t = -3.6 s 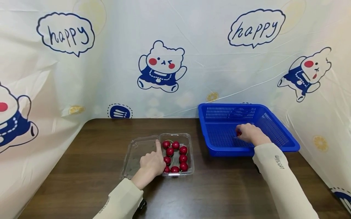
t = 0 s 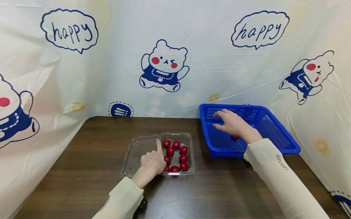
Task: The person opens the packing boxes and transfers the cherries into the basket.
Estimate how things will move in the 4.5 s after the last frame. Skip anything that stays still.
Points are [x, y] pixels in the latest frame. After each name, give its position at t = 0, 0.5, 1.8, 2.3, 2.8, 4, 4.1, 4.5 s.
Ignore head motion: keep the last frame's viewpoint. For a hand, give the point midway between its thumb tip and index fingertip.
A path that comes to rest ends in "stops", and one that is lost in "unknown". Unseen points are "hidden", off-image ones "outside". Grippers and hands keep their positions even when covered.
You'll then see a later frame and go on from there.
right hand: [209, 122] [195, 121] [167, 140] [165, 150] [166, 155] [165, 158] stops

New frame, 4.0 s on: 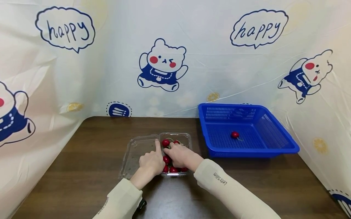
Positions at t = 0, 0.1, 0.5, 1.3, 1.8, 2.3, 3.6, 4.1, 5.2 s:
red cherry with stem: hidden hidden hidden [174, 149] [176, 142] [184, 134] [215, 121] [225, 122] [238, 129]
right hand: [164, 158] [164, 158] [165, 158] [167, 152] [169, 143] [176, 137] [207, 123] [218, 124] [232, 133]

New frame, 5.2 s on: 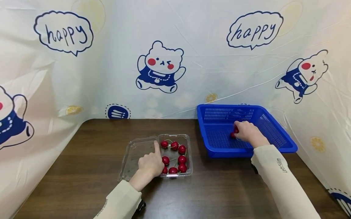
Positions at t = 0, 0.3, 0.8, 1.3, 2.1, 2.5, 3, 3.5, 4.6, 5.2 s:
red cherry with stem: [236, 129] [237, 134] [236, 136] [236, 136] [240, 141] stops
right hand: [230, 133] [231, 137] [230, 138] [231, 138] [233, 136] [233, 132] [225, 126] [216, 123] [183, 136] [173, 153]

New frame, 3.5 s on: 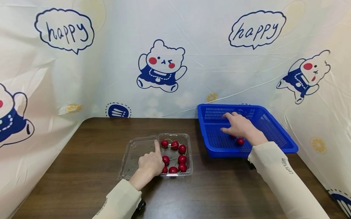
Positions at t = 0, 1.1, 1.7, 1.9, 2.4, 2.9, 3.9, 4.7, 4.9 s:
right hand: [217, 123] [184, 136] [174, 153] [174, 156] [174, 160] [173, 161] stops

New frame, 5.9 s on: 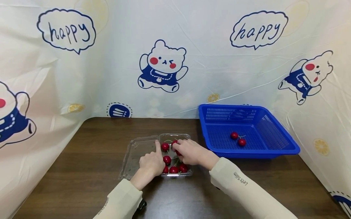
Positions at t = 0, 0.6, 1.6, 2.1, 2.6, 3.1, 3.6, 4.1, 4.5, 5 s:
red cherry with stem: [179, 153] [179, 148] [188, 129] [200, 122] [213, 117] [224, 117] [234, 118] [237, 122] [238, 127] [237, 134]
right hand: [172, 155] [172, 149] [181, 133] [193, 125] [205, 120] [217, 119] [226, 121] [231, 125] [230, 129] [231, 136]

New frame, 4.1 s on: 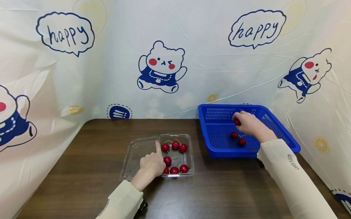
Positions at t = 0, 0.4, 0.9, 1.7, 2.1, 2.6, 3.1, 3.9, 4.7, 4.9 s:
red cherry with stem: [237, 121] [237, 126] [237, 133] [237, 134] [236, 135] [235, 138] [235, 139] stops
right hand: [230, 125] [230, 129] [231, 135] [230, 136] [230, 136] [231, 136] [232, 136] [229, 130] [220, 124] [215, 123]

